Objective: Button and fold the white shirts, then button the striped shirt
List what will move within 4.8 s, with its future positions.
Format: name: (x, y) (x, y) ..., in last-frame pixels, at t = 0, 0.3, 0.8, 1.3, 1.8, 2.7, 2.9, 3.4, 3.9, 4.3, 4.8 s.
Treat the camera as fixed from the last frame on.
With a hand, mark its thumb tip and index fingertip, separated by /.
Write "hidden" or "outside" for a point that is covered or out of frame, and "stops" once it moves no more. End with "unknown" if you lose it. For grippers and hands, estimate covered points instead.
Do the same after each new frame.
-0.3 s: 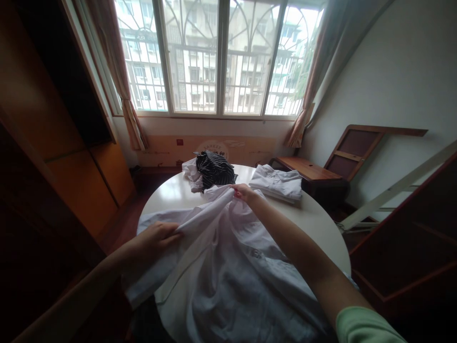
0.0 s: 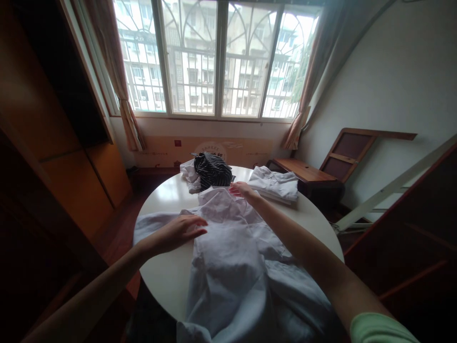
white long-sleeved shirt: (239, 262) (242, 261) (243, 258) (248, 269) (246, 264) (239, 263) (238, 266) (236, 266) (236, 265) stops
left hand: (205, 233)/(210, 228) (186, 238)/(192, 243) (216, 272)/(221, 277) (255, 245)/(261, 245) (296, 266)/(283, 256) (205, 218)/(209, 220) (204, 215)/(209, 210) (200, 213)/(202, 215) (198, 216)/(200, 220) (202, 221)/(205, 222) (216, 337)/(215, 325)
right hand: (231, 184)/(230, 188) (245, 208)/(247, 209) (242, 200)/(242, 200) (242, 188)/(241, 184) (244, 191)/(241, 184) (233, 214)/(230, 201) (236, 213)/(229, 212) (218, 228)/(215, 228) (216, 211)/(217, 212) (233, 179)/(231, 180) (232, 178)/(232, 178)

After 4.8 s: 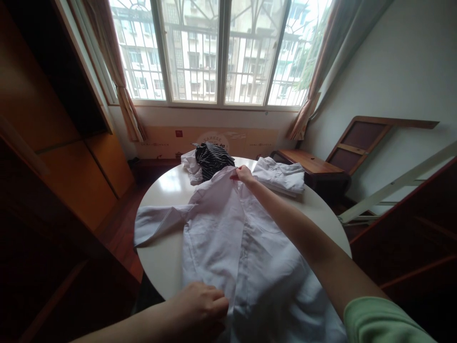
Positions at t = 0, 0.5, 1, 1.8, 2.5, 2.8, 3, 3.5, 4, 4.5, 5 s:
white long-sleeved shirt: (239, 255) (236, 255) (239, 256) (232, 245) (231, 242) (235, 246) stops
left hand: (217, 330)/(216, 318) (169, 321)/(158, 312) (213, 331)/(211, 330) (227, 181)/(228, 183) (233, 197)/(231, 199) (232, 200)/(230, 199) (231, 199)/(228, 199) (232, 204)/(233, 202) (233, 201)/(231, 198) stops
right hand: (235, 169)/(235, 169) (234, 173)/(234, 172) (246, 182)/(245, 182) (256, 181)/(262, 172) (244, 193)/(243, 192) (243, 197)/(237, 197) (237, 197)/(236, 196) (236, 197)/(235, 197) stops

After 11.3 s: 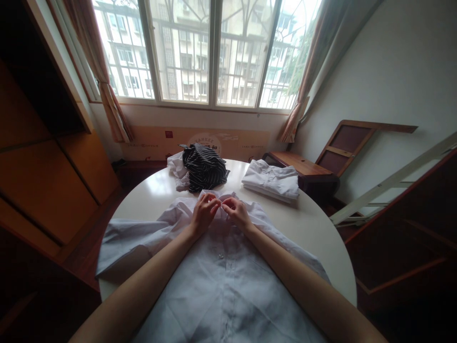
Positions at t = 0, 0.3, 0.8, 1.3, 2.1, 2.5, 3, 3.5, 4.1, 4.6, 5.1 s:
white long-sleeved shirt: (226, 265) (226, 265) (226, 265) (225, 265) (222, 255) (220, 261) stops
left hand: (219, 205)/(220, 206) (218, 205)/(219, 206) (216, 204)/(217, 206) (208, 199)/(200, 192) (200, 183)/(199, 182) (214, 206)/(216, 207) (214, 211)/(217, 205) (209, 202)/(217, 197) (208, 196)/(211, 197) (215, 210)/(212, 204) (215, 203)/(213, 203)
right hand: (224, 205)/(222, 206) (222, 205)/(222, 206) (222, 206)/(222, 204) (230, 201)/(227, 199) (244, 180)/(243, 178) (219, 215)/(225, 215) (218, 257)/(225, 264) (210, 261)/(220, 256) (220, 271)/(224, 277) (214, 263)/(228, 275) (223, 294)/(231, 291)

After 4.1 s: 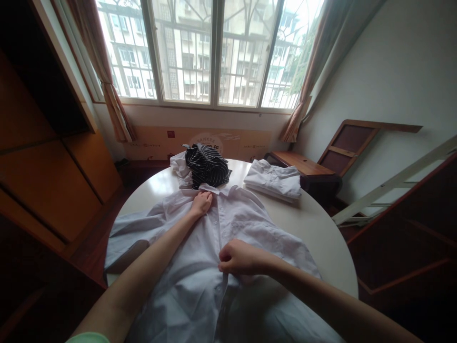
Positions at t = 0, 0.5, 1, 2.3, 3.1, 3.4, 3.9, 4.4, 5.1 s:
left hand: (210, 195)/(214, 197) (217, 209)/(215, 204) (217, 202)/(215, 202) (219, 211)/(219, 209) (217, 207)/(218, 208) stops
right hand: (224, 268)/(228, 274) (218, 260)/(232, 272) (227, 290)/(234, 288) (225, 208)/(226, 209) (221, 207)/(220, 207) (223, 203)/(221, 207) (222, 208)/(220, 208) stops

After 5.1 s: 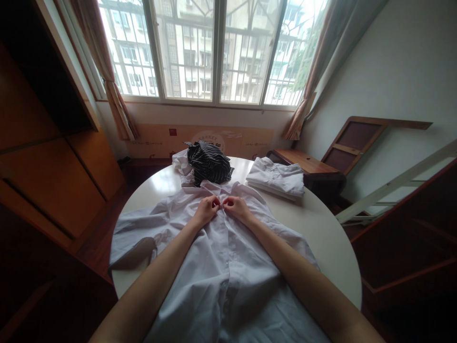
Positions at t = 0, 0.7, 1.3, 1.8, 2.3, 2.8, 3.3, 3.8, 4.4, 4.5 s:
left hand: (218, 207)/(220, 207) (220, 206)/(220, 207) (219, 206)/(219, 206) (219, 206)/(218, 207) (220, 205)/(218, 207) (219, 205)/(217, 207) (219, 205)/(217, 206) (217, 203)/(218, 204) (221, 224)/(219, 211) (222, 224)/(219, 209)
right hand: (223, 205)/(222, 206) (223, 205)/(222, 206) (223, 206)/(222, 206) (223, 206)/(223, 206) (223, 206)/(223, 206) (222, 204)/(223, 206) (222, 204)/(223, 206) (225, 203)/(223, 204) (225, 228)/(226, 218) (225, 230)/(226, 216)

